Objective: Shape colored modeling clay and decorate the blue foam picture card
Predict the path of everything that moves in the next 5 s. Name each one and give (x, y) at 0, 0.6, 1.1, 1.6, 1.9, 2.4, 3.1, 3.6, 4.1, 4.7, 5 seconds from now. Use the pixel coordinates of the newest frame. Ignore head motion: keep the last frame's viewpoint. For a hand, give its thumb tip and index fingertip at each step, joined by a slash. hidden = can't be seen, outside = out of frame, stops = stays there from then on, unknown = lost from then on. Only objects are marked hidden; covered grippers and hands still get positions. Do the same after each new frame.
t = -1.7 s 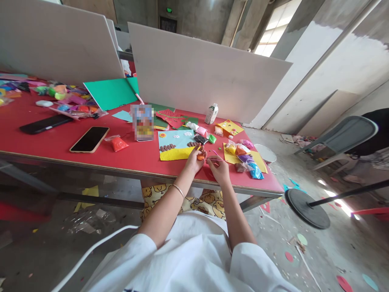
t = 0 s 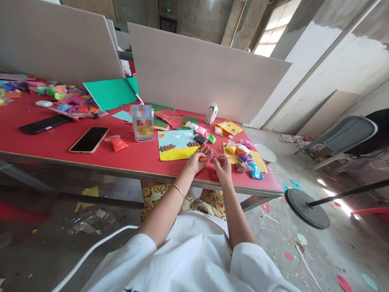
orange clay piece: (202, 159) (199, 154) (193, 151) (187, 149) (187, 150) (186, 154) (193, 165) stops
pink plastic sculpting tool: (219, 158) (213, 159) hidden hidden hidden hidden (205, 163) (205, 163) (205, 163) (205, 163) hidden
left hand: (206, 157)/(205, 143) (201, 150)/(200, 141) (198, 151)/(206, 139) (180, 142)/(179, 138) (183, 148)/(184, 146) (185, 149)/(186, 150) (194, 159)/(198, 159) (191, 157)/(195, 156) (191, 157)/(195, 156) (192, 157)/(196, 154) (196, 157)/(196, 154)
right hand: (213, 157)/(215, 158) (214, 161)/(209, 158) (198, 147)/(194, 152) (192, 147)/(189, 151) (190, 147)/(187, 151) (188, 153)/(187, 153) (211, 158)/(209, 158) (214, 158)/(212, 159) (223, 150)/(218, 146) (201, 155)/(202, 155) (195, 156)/(195, 154)

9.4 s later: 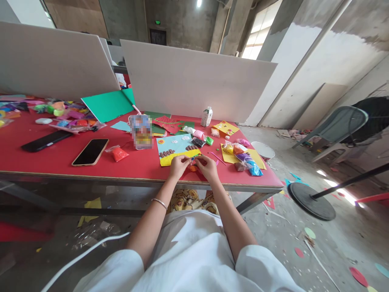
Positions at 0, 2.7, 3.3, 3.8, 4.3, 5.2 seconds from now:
left hand: (195, 157)/(192, 162) (195, 162)/(196, 164) (199, 157)/(202, 154) (198, 155)/(199, 155) (199, 157)/(201, 158) (193, 155)/(199, 152)

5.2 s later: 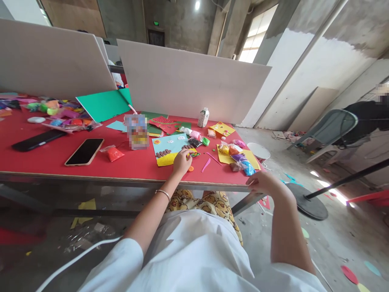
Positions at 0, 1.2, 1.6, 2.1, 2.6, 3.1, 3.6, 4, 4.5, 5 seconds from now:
left hand: (189, 155)/(195, 153) (196, 158)/(198, 153) (197, 157)/(198, 156) (197, 157)/(199, 157) (197, 157)/(199, 155) (183, 151)/(184, 145) (154, 144)/(151, 136) (197, 157)/(200, 154) stops

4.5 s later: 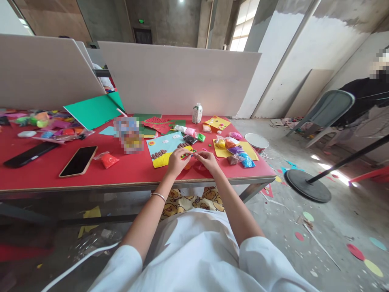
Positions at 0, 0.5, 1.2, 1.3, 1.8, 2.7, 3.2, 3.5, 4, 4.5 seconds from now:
orange clay piece: (188, 166) (188, 166) (188, 166) (188, 166) (188, 166) (188, 166) (183, 166) (185, 157) stops
left hand: (191, 155)/(194, 154) (192, 155)/(195, 155) (192, 155)/(194, 155) (192, 155)/(194, 155) (193, 157)/(195, 154) (183, 157)/(186, 156) (186, 167)/(187, 165) (188, 160)/(190, 157) stops
right hand: (194, 154)/(193, 157) (194, 155)/(192, 157) (194, 156)/(193, 156) (194, 156)/(193, 156) (194, 156)/(196, 158) (193, 155)/(194, 157) (197, 166)/(197, 166) (195, 155)/(196, 156) stops

